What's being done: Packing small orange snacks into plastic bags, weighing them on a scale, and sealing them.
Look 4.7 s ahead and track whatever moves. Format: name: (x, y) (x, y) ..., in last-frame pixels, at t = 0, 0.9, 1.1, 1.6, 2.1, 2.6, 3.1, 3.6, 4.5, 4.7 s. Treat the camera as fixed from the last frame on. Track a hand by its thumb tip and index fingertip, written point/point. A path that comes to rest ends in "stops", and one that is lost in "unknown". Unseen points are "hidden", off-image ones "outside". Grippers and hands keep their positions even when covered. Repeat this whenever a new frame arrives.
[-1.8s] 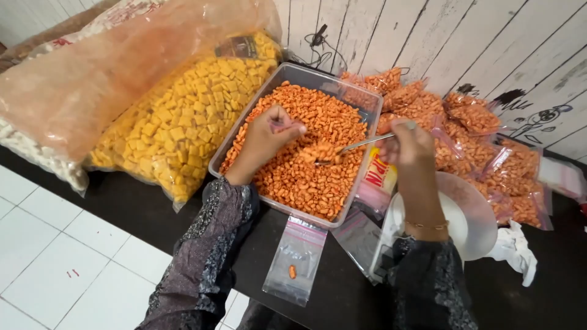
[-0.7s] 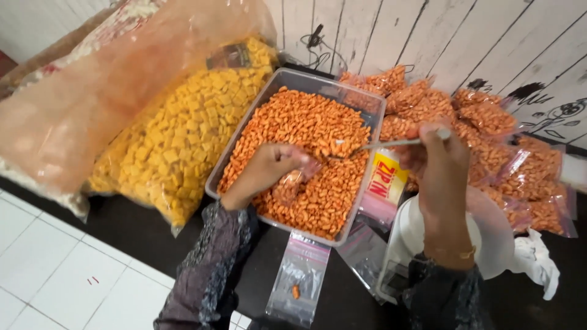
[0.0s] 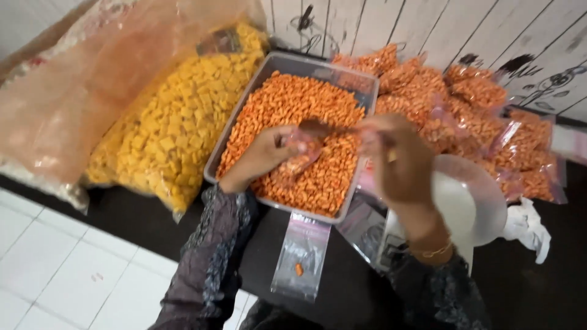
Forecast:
metal spoon: (341, 130) (347, 139) (373, 128) (338, 121) (365, 117) (333, 149) (358, 116) (336, 129) (347, 153) (327, 176)
small zip bag of orange snacks: (297, 159) (281, 131) (288, 139) (299, 152) (293, 139) (278, 128) (297, 146) (298, 149) (283, 137) (289, 133)
left hand: (314, 144)/(305, 146) (290, 115)/(287, 105) (301, 126)/(296, 111) (306, 139)/(310, 130) (306, 126)/(306, 115) (284, 104)/(283, 101) (321, 152)/(306, 124) (312, 144)/(309, 123) (286, 110)/(285, 117) (280, 106)/(284, 114)
right hand: (369, 132)/(360, 128) (381, 116)/(369, 122) (420, 103)/(407, 110) (371, 117)/(358, 122) (406, 103)/(392, 114) (351, 124)/(342, 135) (405, 101)/(392, 106) (369, 123)/(358, 127) (365, 139)/(359, 139) (334, 186)/(331, 184)

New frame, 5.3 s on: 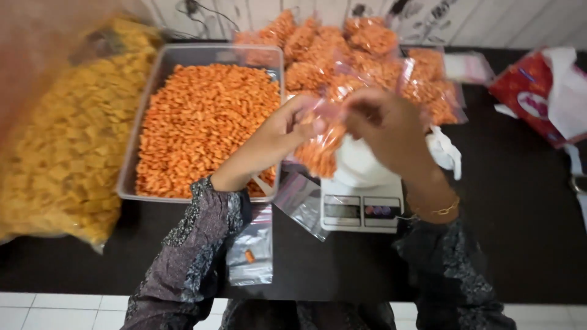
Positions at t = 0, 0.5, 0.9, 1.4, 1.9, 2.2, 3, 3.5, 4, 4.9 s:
small zip bag of orange snacks: (322, 142) (380, 106) (389, 106) (394, 110) (400, 110) (402, 111) (404, 106) (408, 105) (406, 105) (374, 135)
left hand: (323, 124)/(328, 109) (329, 141)/(326, 135) (297, 210)/(302, 210) (352, 206)/(350, 200) (360, 193)/(356, 201) (379, 237)/(386, 216) (377, 221)/(382, 213) (381, 137)/(385, 143) (389, 133)/(393, 98) (384, 111)/(364, 75)
right hand: (343, 116)/(341, 113) (412, 88)/(414, 97) (417, 86)/(420, 97) (420, 90)/(419, 99) (429, 93)/(433, 101) (431, 92)/(428, 100) (430, 90)/(432, 100) (434, 87)/(438, 100) (434, 87)/(433, 97) (390, 121)/(396, 128)

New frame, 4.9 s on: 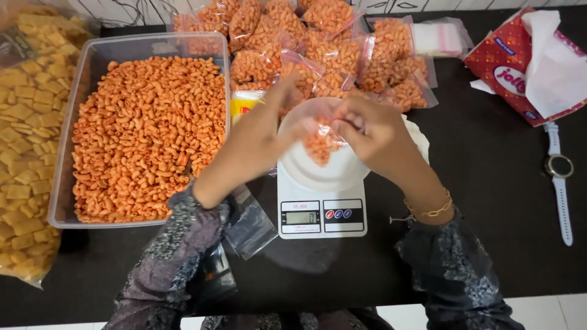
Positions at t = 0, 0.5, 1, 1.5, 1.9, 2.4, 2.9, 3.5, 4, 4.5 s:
metal spoon: (200, 190) (200, 190) (200, 190) (200, 190) (200, 190) (200, 190) (198, 178) (194, 143) (126, 113) (194, 149)
small zip bag of orange snacks: (322, 138) (325, 141) (325, 141) (321, 143) (306, 144) (81, 113) (82, 116) (87, 120) (114, 132) (83, 137)
left hand: (317, 120)/(300, 72) (225, 67)/(216, 25) (226, 69)/(217, 27) (237, 72)/(226, 27) (256, 119)/(251, 68) (127, 109)/(87, 83) (120, 117)/(85, 93) (122, 122)/(86, 97) (145, 141)/(120, 117) (98, 124)/(98, 109)
right hand: (336, 123)/(342, 131) (362, 108)/(359, 102) (356, 111)/(351, 102) (340, 121)/(346, 125) (323, 130)/(328, 131) (161, 147)/(168, 145) (202, 194)/(219, 189) (215, 140)/(217, 134) (151, 99)/(164, 102) (230, 138)/(230, 154)

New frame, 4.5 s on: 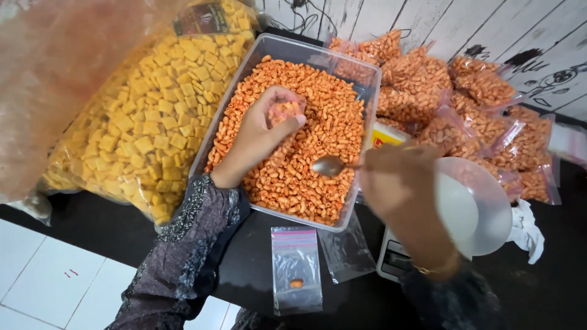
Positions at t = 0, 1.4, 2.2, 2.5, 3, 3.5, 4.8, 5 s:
metal spoon: (351, 166) (349, 157) (356, 121) (370, 132) (326, 187) (331, 200) stops
small zip bag of orange snacks: (285, 124) (282, 115) (297, 127) (290, 133) (308, 128) (447, 175) (466, 207) (466, 207)
left hand: (303, 118)/(298, 104) (299, 108)/(292, 103) (320, 145)/(305, 113) (307, 120)/(309, 115) (327, 152)/(310, 107) (406, 157)/(402, 102) (466, 143)/(466, 110) (464, 142)/(464, 110)
right hand: (384, 168)/(381, 183) (370, 156)/(376, 168) (373, 128)/(383, 129) (392, 146)/(404, 160) (341, 187)/(345, 185) (455, 175)/(469, 169) (527, 202)/(525, 191) (522, 196)/(516, 195)

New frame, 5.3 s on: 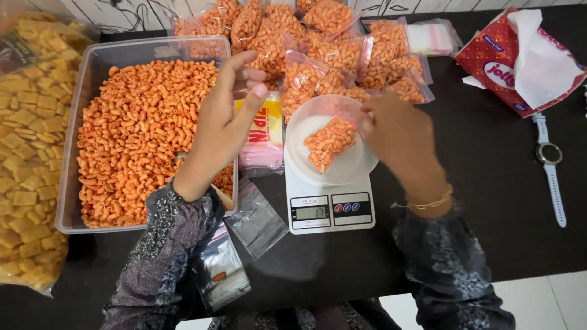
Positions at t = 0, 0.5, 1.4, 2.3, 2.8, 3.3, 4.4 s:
small zip bag of orange snacks: (332, 141) (323, 134) (273, 118) (271, 124) (252, 133) (267, 98) (170, 107)
left hand: (261, 88)/(254, 56) (295, 121)/(287, 73) (298, 121)/(283, 94) (268, 103)/(286, 84) (257, 97)/(261, 89) (228, 131)/(237, 133) (200, 144)/(191, 77)
right hand: (369, 116)/(366, 122) (338, 122)/(338, 122) (352, 129)/(358, 128) (287, 114)/(291, 108) (263, 109)/(271, 106) (299, 67)/(309, 70) (178, 93)/(184, 94)

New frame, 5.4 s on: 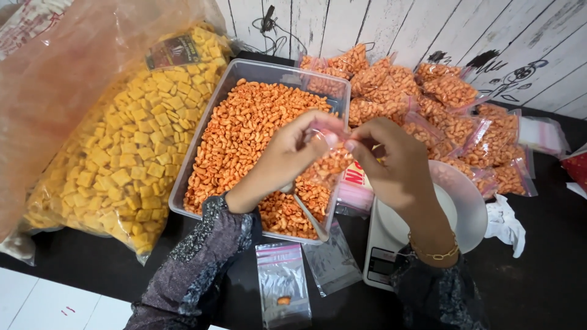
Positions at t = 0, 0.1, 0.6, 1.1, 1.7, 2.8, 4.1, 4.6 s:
small zip bag of orange snacks: (329, 158) (330, 155) (328, 150) (329, 150) (335, 150) (349, 171) (461, 125) (456, 144)
left hand: (337, 140)/(347, 128) (342, 150)/(347, 129) (334, 137)/(339, 114) (338, 133)/(345, 123) (336, 138)/(340, 121) (330, 146)/(331, 146) (344, 134)/(353, 123) (352, 163)/(367, 142)
right hand: (347, 142)/(352, 141) (348, 142)/(351, 141) (358, 149)/(359, 149) (359, 152)/(362, 153) (350, 147)/(354, 148) (348, 153)/(353, 156) (493, 125)/(505, 137) (353, 229)/(354, 229)

